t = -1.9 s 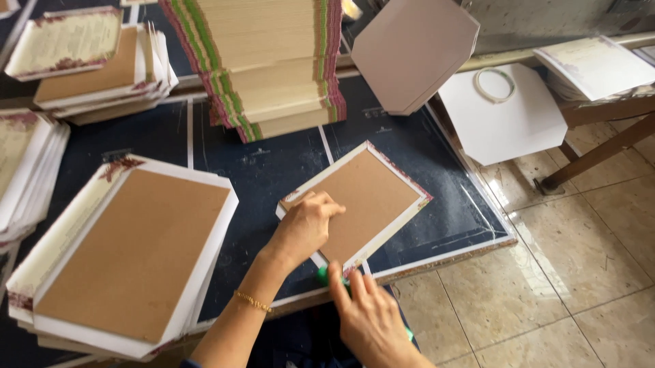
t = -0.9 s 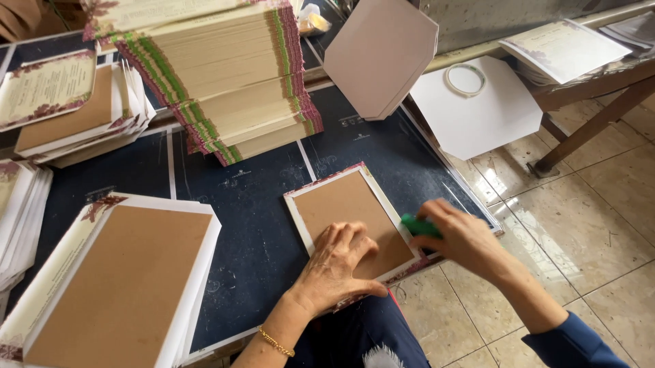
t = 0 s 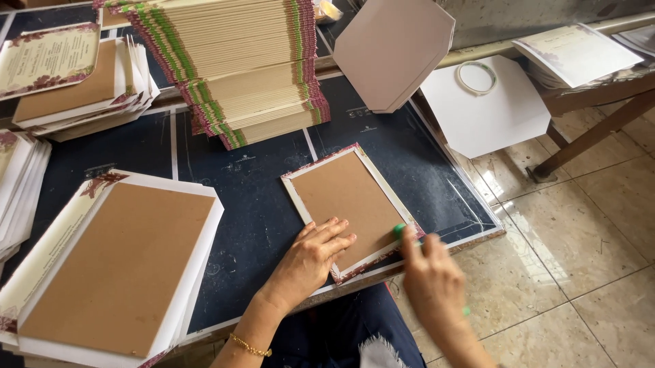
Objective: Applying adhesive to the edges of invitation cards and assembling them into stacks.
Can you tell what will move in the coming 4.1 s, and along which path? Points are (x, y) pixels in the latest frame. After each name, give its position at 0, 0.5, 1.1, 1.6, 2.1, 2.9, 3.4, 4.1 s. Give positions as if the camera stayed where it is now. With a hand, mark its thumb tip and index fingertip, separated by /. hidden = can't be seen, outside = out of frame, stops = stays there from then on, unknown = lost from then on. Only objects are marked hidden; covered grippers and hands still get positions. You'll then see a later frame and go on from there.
green marker: (425, 264) (384, 265) (333, 267) (396, 231) (392, 197) (344, 108) (460, 228) (389, 242)
floral invitation card with cardboard backing: (354, 212) (356, 227) (330, 216) (322, 218) (304, 202) (261, 104) (269, 104) (269, 104)
floral invitation card with cardboard backing: (120, 266) (120, 266) (120, 266) (120, 266) (120, 266) (121, 268) (321, 230) (315, 223)
left hand: (335, 253)/(355, 239) (393, 273)/(397, 266) (288, 271)/(272, 236) (288, 269)/(284, 238) (270, 255)/(257, 221) (182, 256)/(180, 253) (363, 240)/(371, 242) (364, 244)/(353, 213)
right hand: (430, 265)/(410, 227) (362, 357)/(362, 346) (325, 282)/(301, 250) (386, 231)/(377, 212) (359, 198)/(370, 197) (323, 113)/(342, 94) (449, 230)/(444, 203) (384, 243)/(368, 218)

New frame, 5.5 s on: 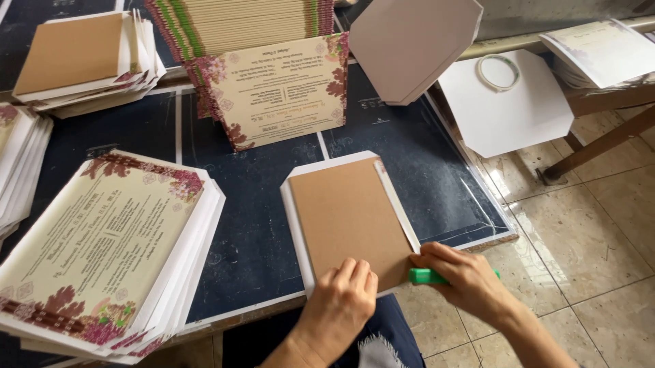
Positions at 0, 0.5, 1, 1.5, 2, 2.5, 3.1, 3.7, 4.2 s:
green marker: (448, 276) (449, 214) (439, 256) (400, 302) (360, 322) (470, 273) (473, 217) (467, 199) (398, 275)
floral invitation card with cardboard backing: (350, 227) (341, 220) (331, 215) (333, 214) (337, 217) (361, 239) (354, 226) (348, 213) (349, 203)
left hand: (359, 282)/(365, 284) (387, 280)/(377, 222) (386, 265)/(367, 214) (365, 285)/(358, 240) (309, 202)/(317, 183) (361, 282)/(363, 282) (382, 276)/(378, 221) (386, 251)/(368, 205) (358, 267)/(351, 226)
right hand: (420, 276)/(413, 261) (426, 225)/(428, 197) (422, 242)/(413, 215) (388, 295)/(367, 260) (335, 321)/(329, 288) (443, 273)/(436, 252) (434, 222)/(442, 211) (446, 191)/(448, 174) (386, 269)/(364, 240)

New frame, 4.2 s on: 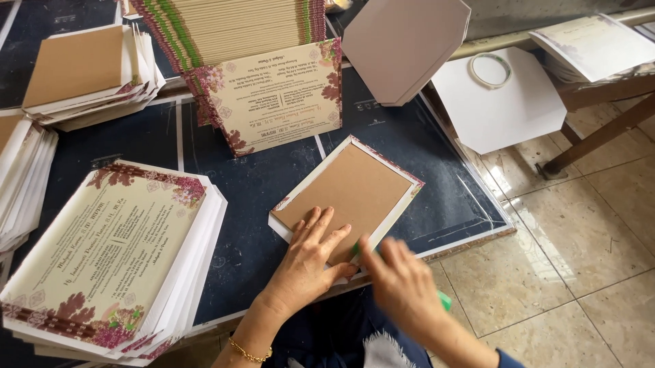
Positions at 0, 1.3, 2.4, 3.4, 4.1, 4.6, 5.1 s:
green marker: (397, 274) (453, 252) (400, 304) (491, 267) (319, 255) (436, 240) (403, 164)
floral invitation card with cardboard backing: (348, 204) (373, 219) (362, 210) (368, 229) (344, 216) (338, 222) (333, 220)
left hand: (358, 267)/(350, 227) (381, 294)/(364, 269) (355, 249)/(377, 232) (401, 282)/(401, 274) (288, 268)/(266, 229) (301, 286)/(280, 235) (299, 283)/(289, 246)
right hand: (386, 269)/(364, 240) (431, 266)/(438, 253) (393, 305)/(371, 269) (463, 245)/(472, 224) (293, 257)/(281, 230) (412, 236)/(401, 218) (378, 156)/(387, 154)

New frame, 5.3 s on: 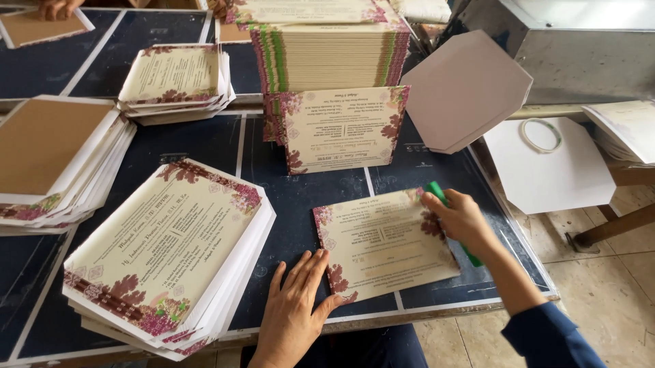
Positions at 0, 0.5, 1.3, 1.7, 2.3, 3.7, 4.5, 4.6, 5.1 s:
green marker: (454, 224) (435, 142) (501, 254) (500, 256) (511, 259) (416, 334) (453, 367) (468, 353) (491, 303)
floral invitation card with cardboard backing: (385, 243) (354, 131) (341, 133) stops
floral invitation card with cardboard backing: (166, 245) (166, 245) (166, 239) (195, 196) (403, 298) (379, 252) (397, 286) (404, 282) (401, 269)
left hand: (343, 297)/(328, 253) (330, 285)/(317, 250) (223, 250)/(220, 248) (161, 216)/(164, 232) (381, 245)/(410, 226) (380, 320)/(376, 272) (396, 342)/(370, 289) (411, 365)/(417, 316) (431, 348)/(419, 316)
right hand: (423, 194)/(440, 213) (408, 127)/(418, 124) (472, 236)/(483, 230) (473, 234)/(487, 237) (497, 256)/(494, 226) (414, 331)/(392, 297) (453, 347)/(444, 329) (469, 342)/(457, 320) (472, 322)/(467, 300)

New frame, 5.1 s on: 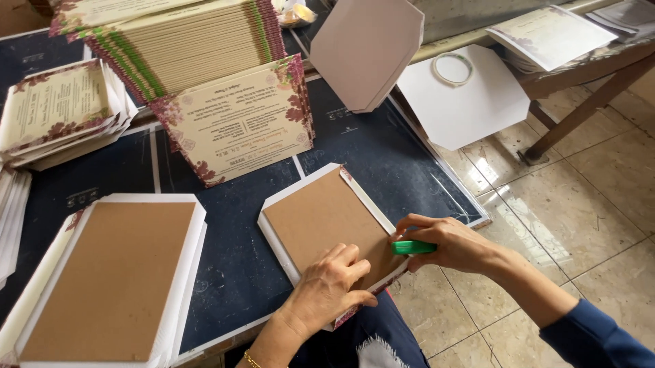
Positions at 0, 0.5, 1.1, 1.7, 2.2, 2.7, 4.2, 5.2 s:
green marker: (420, 247) (425, 232) (429, 243) (342, 320) (435, 277) (426, 222) (352, 289) (420, 230)
floral invitation card with cardboard backing: (333, 240) (323, 225) (324, 224) (325, 225) (346, 238) (347, 235) (330, 208) (348, 222)
left hand: (374, 306)/(354, 281) (382, 266)/(367, 224) (362, 291)/(355, 250) (327, 252)/(345, 246) (368, 334)/(353, 262) (370, 281)/(358, 249) (307, 236)/(329, 227) (366, 292)/(355, 260)
right hand: (406, 270)/(400, 251) (419, 235)/(411, 209) (411, 234)/(409, 212) (337, 315)/(328, 288) (425, 279)/(419, 253) (412, 241)/(425, 231) (349, 291)/(326, 257) (404, 250)/(414, 234)

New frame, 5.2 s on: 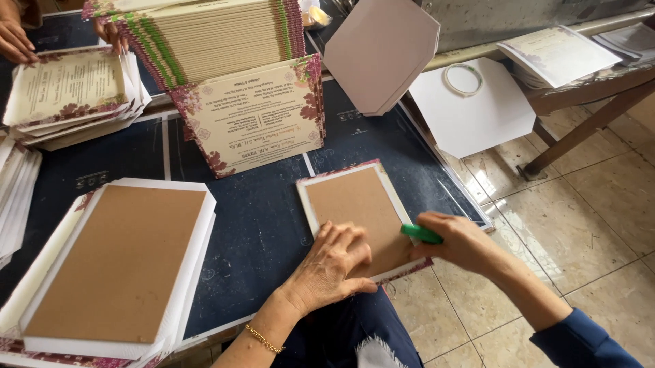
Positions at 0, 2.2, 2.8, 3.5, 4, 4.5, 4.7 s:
green marker: (430, 236) (347, 332) (375, 190) (372, 172) (383, 139) (315, 98) (339, 126)
floral invitation card with cardboard backing: (360, 223) (315, 222) (315, 228) (314, 227) (297, 158) (248, 120) (245, 123)
left hand: (375, 292)/(366, 260) (256, 251)/(221, 216) (301, 241)/(279, 207) (299, 239)/(275, 207) (279, 232)/(255, 203) (270, 237)/(255, 204) (201, 237)/(184, 215)
right hand: (413, 254)/(423, 240) (351, 350)/(329, 315) (355, 186)/(349, 173) (366, 168)/(366, 167) (356, 141)/(369, 139) (298, 103)/(321, 105) (323, 136)/(343, 128)

